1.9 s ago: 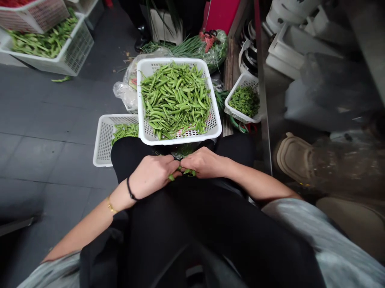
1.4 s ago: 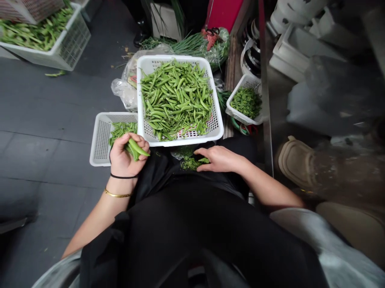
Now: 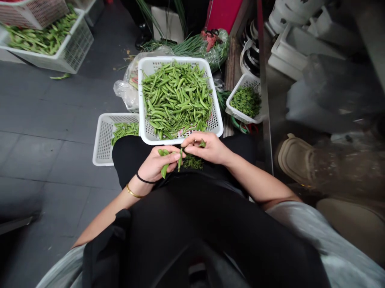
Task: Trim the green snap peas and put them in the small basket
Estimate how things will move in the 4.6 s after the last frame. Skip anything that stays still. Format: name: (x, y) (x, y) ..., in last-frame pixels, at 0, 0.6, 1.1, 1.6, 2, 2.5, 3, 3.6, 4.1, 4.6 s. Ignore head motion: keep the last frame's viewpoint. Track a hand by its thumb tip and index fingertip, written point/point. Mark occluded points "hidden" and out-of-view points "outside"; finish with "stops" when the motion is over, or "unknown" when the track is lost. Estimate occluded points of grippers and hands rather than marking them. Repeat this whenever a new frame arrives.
handful of green snap peas: (165, 162) (159, 157) (175, 164) (147, 157) (172, 158) (157, 156) (167, 170) (173, 158) (163, 157) (158, 156)
left hand: (182, 155)/(183, 156) (173, 147)/(172, 146) (187, 165)/(186, 165) (154, 141)/(155, 148) (186, 160)/(186, 153) (172, 146)/(168, 147) (181, 166)/(179, 171) (185, 154)/(181, 157) (169, 147)/(173, 144) (170, 146)/(171, 147)
right hand: (185, 151)/(185, 151) (197, 149)/(198, 149) (187, 157)/(187, 163) (200, 162)/(194, 149) (185, 164)/(174, 152) (183, 161)/(186, 162) (196, 158)/(196, 163) (188, 157)/(195, 164) (202, 128)/(199, 129) (196, 130)/(196, 132)

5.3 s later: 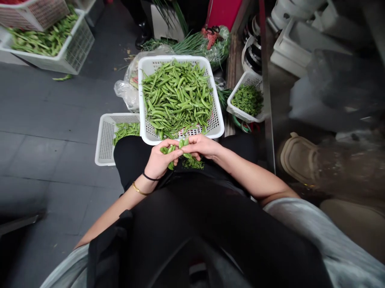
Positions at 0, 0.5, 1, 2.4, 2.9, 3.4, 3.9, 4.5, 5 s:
handful of green snap peas: (170, 155) (166, 162) (164, 160) (150, 157) (168, 156) (169, 168) (154, 154) (172, 168) (173, 166)
left hand: (184, 152)/(178, 146) (181, 154)/(181, 152) (175, 149)/(172, 151) (158, 145)/(156, 146) (181, 155)/(181, 154) (185, 164)/(185, 168) (165, 147)/(163, 147) (184, 171)/(180, 172) (188, 171)/(186, 170)
right hand: (179, 151)/(187, 151) (188, 142)/(189, 143) (194, 147)/(194, 151) (198, 163)/(186, 150) (181, 163)/(175, 158) (183, 159)/(184, 160) (213, 145)/(215, 146) (184, 168)/(187, 167) (187, 169)/(190, 172)

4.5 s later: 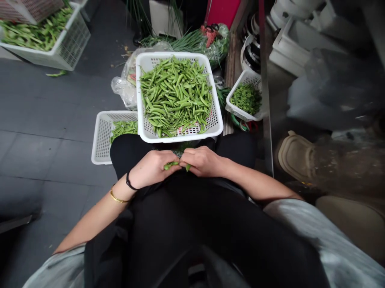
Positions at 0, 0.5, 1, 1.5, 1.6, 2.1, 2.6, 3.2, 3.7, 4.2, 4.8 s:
handful of green snap peas: (170, 166) (171, 163) (152, 151) (167, 151) (166, 153) (167, 164) (159, 154) (160, 156) (96, 132) hidden hidden
left hand: (182, 168)/(178, 170) (187, 168)/(185, 168) (159, 136)/(158, 142) (181, 153)/(179, 149) (180, 153)/(178, 152) (180, 155)/(178, 158) (169, 146)/(166, 146) (174, 158)/(171, 157) (114, 131)/(110, 128) (106, 128)/(98, 121) (137, 129)/(139, 126)
right hand: (182, 165)/(185, 165) (185, 166)/(188, 169) (188, 154)/(192, 152) (179, 160)/(165, 144) (178, 161)/(166, 146) (182, 151)/(185, 154) (184, 159)/(185, 160) (179, 173)/(185, 176) (206, 155)/(202, 151) (152, 117)/(158, 109) (166, 116)/(171, 115)

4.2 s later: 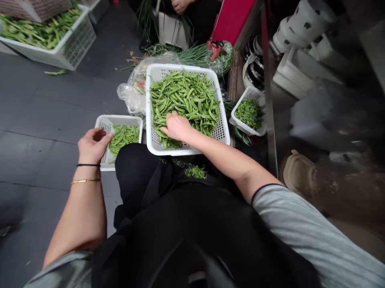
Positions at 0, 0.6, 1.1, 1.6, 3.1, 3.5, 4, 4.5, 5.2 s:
handful of green snap peas: hidden hidden hidden hidden (184, 153) (186, 174) (195, 175) (145, 165) (170, 163)
bunch of untrimmed snap peas: hidden hidden hidden hidden (205, 160) (235, 147) (212, 178) (226, 167) (212, 173)
left hand: (114, 138)/(106, 130) (152, 144)/(153, 140) (185, 134)/(185, 132) (187, 132)/(186, 128) (183, 154)/(186, 151) (188, 171)/(194, 173) (198, 184)/(195, 186) (139, 159)/(145, 162) (182, 159)/(178, 160)
right hand: (163, 129)/(169, 121) (177, 130)/(182, 128) (178, 128)/(182, 127) (181, 123)/(184, 123) (195, 162)/(200, 164) (220, 152)/(220, 152) (200, 178)/(201, 177) (210, 177)/(208, 173) (201, 182)/(203, 181)

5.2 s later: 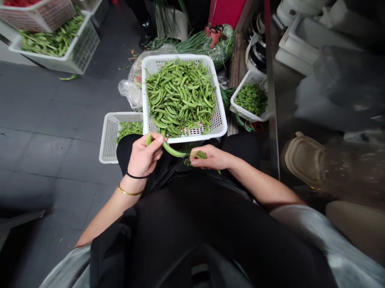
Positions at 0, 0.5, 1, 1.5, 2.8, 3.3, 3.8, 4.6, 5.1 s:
handful of green snap peas: (158, 145) (173, 153) (169, 164) (170, 163) (167, 147) (173, 159) (172, 164) (138, 148) (175, 157)
bunch of untrimmed snap peas: (201, 155) (196, 164) (221, 149) (204, 149) (201, 156) (203, 159) (195, 169) (204, 156) (191, 156)
left hand: (168, 140)/(166, 143) (184, 150)/(186, 148) (177, 161)/(184, 159) (177, 165)/(180, 163) (180, 148)/(180, 143) (185, 164)/(190, 148) (183, 165)/(187, 142) (145, 138)/(147, 144) (189, 160)/(188, 156)
right hand: (190, 163)/(194, 163) (184, 168)/(190, 168) (205, 148)/(202, 143) (190, 155)/(190, 156) (188, 157)/(188, 159) (191, 163)/(193, 165) (191, 164)/(191, 160) (190, 163)/(190, 160) (181, 168)/(179, 156)

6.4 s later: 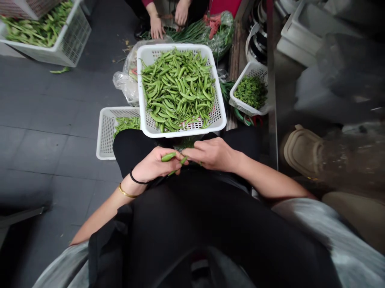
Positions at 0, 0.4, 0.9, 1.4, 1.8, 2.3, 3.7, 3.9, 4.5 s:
handful of green snap peas: (170, 159) (164, 150) (157, 148) (151, 142) (161, 142) (172, 152) (132, 136) (139, 140) (172, 146)
bunch of untrimmed snap peas: hidden (198, 149) (195, 152) (191, 155) hidden hidden hidden hidden hidden
left hand: (184, 164)/(186, 163) (170, 145)/(176, 149) (179, 153)/(179, 146) (169, 143)/(167, 144) (174, 141)/(176, 142) (183, 151)/(183, 161) (139, 130)/(143, 138) (143, 136)/(147, 145) (188, 153)/(182, 152)
right hand: (192, 156)/(191, 154) (185, 149)/(183, 153) (187, 163)/(181, 149) (188, 162)/(182, 160) (183, 154)/(185, 157) (187, 149)/(184, 154) (195, 154)/(196, 154) (189, 143)/(186, 142) (184, 137)/(180, 139)

